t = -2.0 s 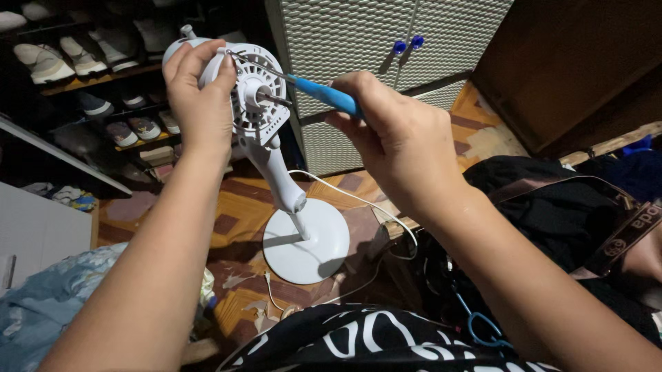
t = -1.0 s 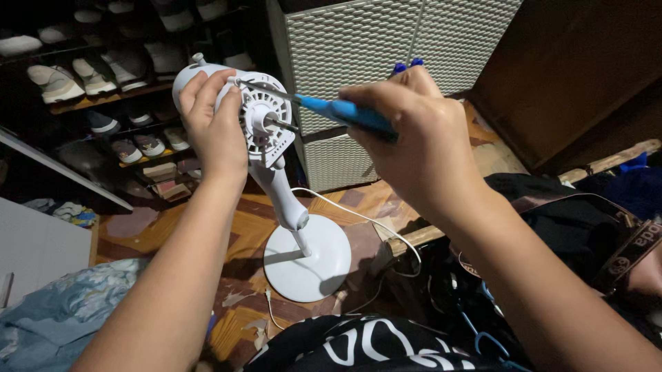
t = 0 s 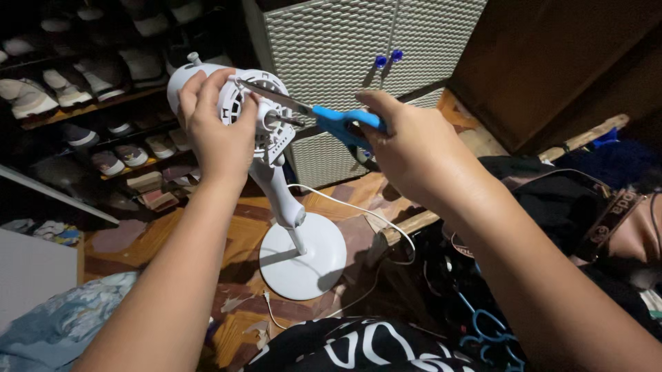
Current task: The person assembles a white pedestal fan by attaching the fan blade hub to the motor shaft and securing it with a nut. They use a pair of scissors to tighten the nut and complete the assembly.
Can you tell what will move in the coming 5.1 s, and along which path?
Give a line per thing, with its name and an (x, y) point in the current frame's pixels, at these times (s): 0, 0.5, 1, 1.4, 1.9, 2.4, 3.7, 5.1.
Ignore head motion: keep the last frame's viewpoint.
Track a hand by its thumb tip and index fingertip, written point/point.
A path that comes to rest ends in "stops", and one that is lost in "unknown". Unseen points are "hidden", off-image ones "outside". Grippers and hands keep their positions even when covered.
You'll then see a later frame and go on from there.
blue-handled scissors: (331, 119) (327, 113) (329, 113) (322, 120) (327, 126) (331, 91) (305, 97) (291, 95)
left hand: (252, 96)/(232, 75) (252, 96)/(230, 79) (254, 95)/(231, 78) (251, 96)/(229, 79) (251, 98)/(232, 78) (255, 100)/(233, 80) (261, 95)/(239, 78) (262, 100)/(247, 77)
right hand: (369, 134)/(365, 104) (343, 119)/(364, 100) (343, 135)/(338, 100) (313, 149)/(311, 112) (335, 194)/(310, 98) (344, 75)/(332, 75) (330, 111)/(323, 122) (335, 158)/(310, 85)

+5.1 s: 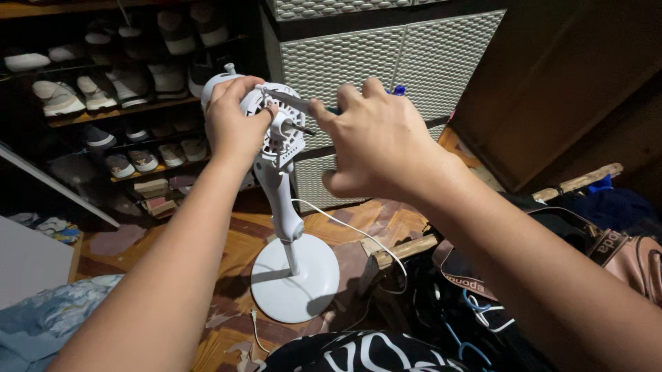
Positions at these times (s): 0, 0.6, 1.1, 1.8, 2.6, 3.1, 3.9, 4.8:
blue-handled scissors: (302, 105) (308, 112) (311, 106) (349, 135) (357, 165) (362, 175) (310, 154) (312, 156)
white pedestal fan: (277, 198) (275, 197) (276, 198) (275, 195) (288, 192) (300, 195) (278, 185) (263, 199)
left hand: (272, 109)/(261, 87) (271, 112)/(263, 91) (277, 110)/(257, 82) (277, 110)/(262, 87) (279, 109)/(264, 87) (272, 106)/(267, 89) (281, 108)/(279, 86) (289, 105)/(285, 83)
right hand: (335, 165)/(319, 99) (341, 117)/(338, 106) (326, 115)/(331, 118) (326, 121)/(330, 120) (315, 127)/(314, 130) (324, 128)/(327, 130) (289, 96)/(296, 102) (296, 91)/(305, 90)

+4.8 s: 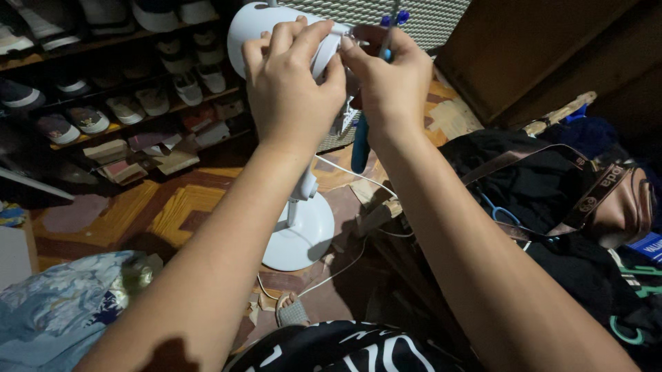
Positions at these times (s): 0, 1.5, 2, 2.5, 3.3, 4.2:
blue-handled scissors: (363, 126) (369, 134) (370, 140) (380, 131) (362, 57) (428, 145)
white pedestal fan: (305, 184) (308, 181) (311, 184) (311, 187) (318, 166) (318, 161)
left hand: (334, 58)/(329, 25) (345, 60)/(339, 24) (343, 64)/(340, 23) (347, 38)/(327, 28) (295, 26)/(282, 15) (311, 26)/(302, 12)
right hand: (346, 37)/(354, 36) (364, 42)/(367, 44) (357, 37)/(363, 39) (375, 38)/(371, 43) (382, 73)/(359, 59) (384, 70)/(365, 71)

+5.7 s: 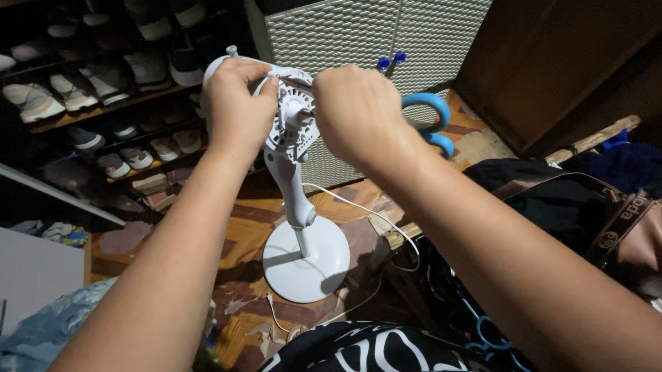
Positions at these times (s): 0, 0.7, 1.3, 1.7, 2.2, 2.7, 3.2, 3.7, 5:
blue-handled scissors: (416, 120) (417, 86) (398, 100) (394, 113) (423, 125) (387, 96) (410, 113) (382, 112) (382, 109)
right hand: (333, 101)/(330, 103) (325, 78)/(312, 75) (305, 101)/(300, 90) (317, 90)/(318, 91) (311, 95)/(299, 92) (299, 92)/(294, 85) (311, 83)/(299, 75) (304, 102)/(294, 90) (297, 84)/(296, 82)

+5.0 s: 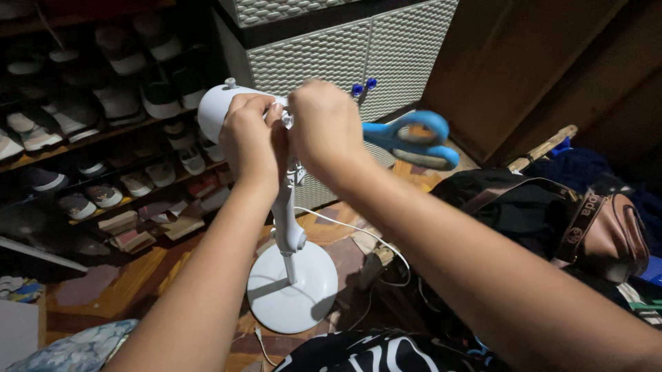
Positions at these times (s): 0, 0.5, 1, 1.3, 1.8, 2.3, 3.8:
blue-handled scissors: (381, 134) (397, 143) (379, 152) (383, 144) (392, 121) (385, 154) (327, 202)
white pedestal fan: (284, 210) (286, 213) (290, 213) (292, 212) (290, 213) (287, 212) (260, 238)
left hand: (278, 106)/(274, 104) (282, 110)/(278, 109) (285, 108)/(280, 109) (285, 108)/(282, 109) (283, 107)/(282, 111) (292, 109)/(282, 109) (222, 184)/(122, 147)
right hand: (301, 115)/(301, 113) (302, 123)/(297, 111) (301, 128)/(301, 123) (306, 124)/(298, 114) (318, 108)/(307, 100) (303, 120)/(308, 124) (282, 178)/(266, 162)

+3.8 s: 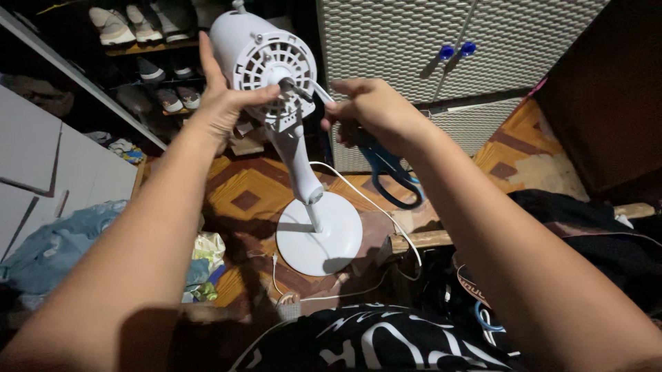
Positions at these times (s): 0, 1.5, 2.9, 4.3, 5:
blue-handled scissors: (367, 147) (372, 120) (355, 127) (335, 169) (337, 162)
white pedestal fan: (296, 160) (297, 147) (289, 142) (289, 168) (288, 166)
left hand: (275, 95)/(200, 35) (267, 13)/outside (269, 76)/outside (283, 132)/(266, 124) (282, 126)/(275, 125)
right hand: (330, 106)/(322, 87) (335, 84)/(315, 63) (318, 53)/(318, 55) (305, 112)/(307, 108) (307, 106)/(309, 112)

